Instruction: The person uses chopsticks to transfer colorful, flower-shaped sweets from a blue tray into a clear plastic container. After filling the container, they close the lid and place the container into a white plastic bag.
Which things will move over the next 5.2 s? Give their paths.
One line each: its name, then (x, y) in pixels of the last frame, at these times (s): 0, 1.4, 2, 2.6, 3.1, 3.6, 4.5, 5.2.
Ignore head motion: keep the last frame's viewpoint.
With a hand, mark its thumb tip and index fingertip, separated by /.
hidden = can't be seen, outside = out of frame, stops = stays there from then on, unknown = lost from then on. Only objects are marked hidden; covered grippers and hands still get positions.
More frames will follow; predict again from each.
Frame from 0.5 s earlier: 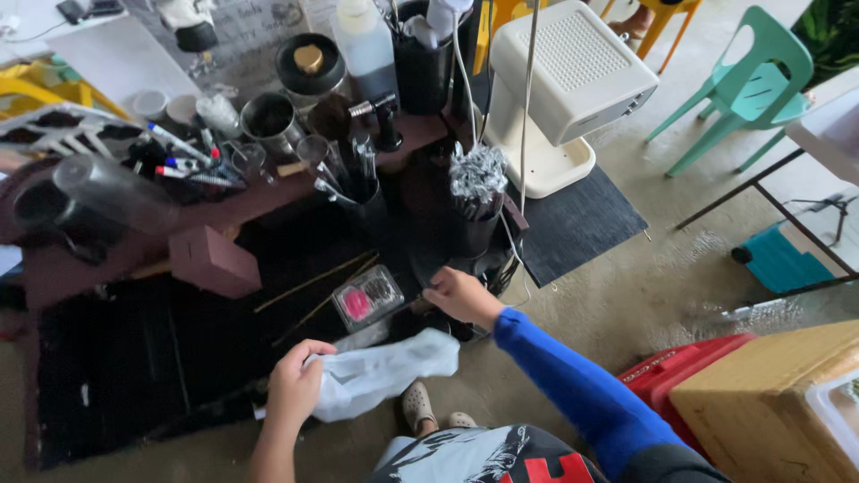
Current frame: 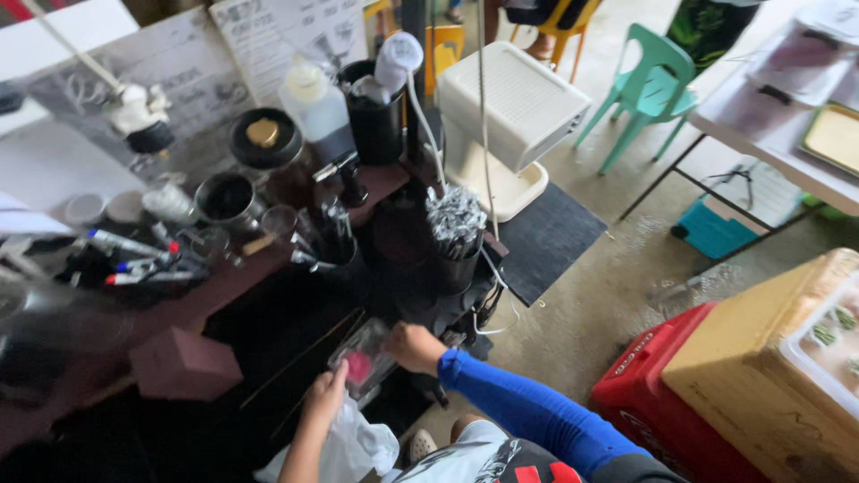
clear plastic container of sweets: (365, 360) (406, 282) (404, 326) (391, 327) (394, 324) (388, 332) hidden hidden
white plastic bag: (346, 443) (398, 330) (391, 328) (395, 331) (405, 324) (400, 334) (431, 328) (591, 273)
left hand: (346, 359)/(343, 382) (351, 314)/(360, 301) (360, 321)/(362, 299) (359, 330)/(360, 289) (350, 338)/(357, 299) (335, 353)/(344, 310) (427, 307)/(429, 281) (594, 301)/(584, 222)
right hand: (379, 346)/(390, 344) (427, 293)/(420, 285) (422, 336)/(426, 335) (401, 333)/(411, 312) (442, 318)/(445, 304) (462, 305)/(464, 306) (461, 337)/(454, 273) (621, 239)/(617, 231)

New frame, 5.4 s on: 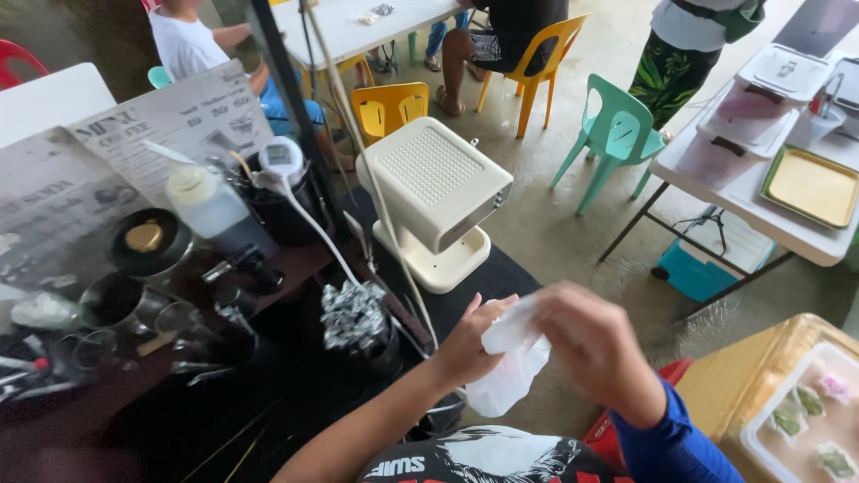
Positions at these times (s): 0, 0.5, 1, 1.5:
white plastic bag: (507, 362) (498, 263) (453, 161) (442, 138)
left hand: (511, 344)/(519, 316) (495, 236)/(501, 218) (457, 125)/(453, 117) (479, 189)/(477, 152)
right hand: (537, 320)/(533, 307) (582, 245)/(563, 218) (486, 163)/(487, 164) (455, 205)/(458, 120)

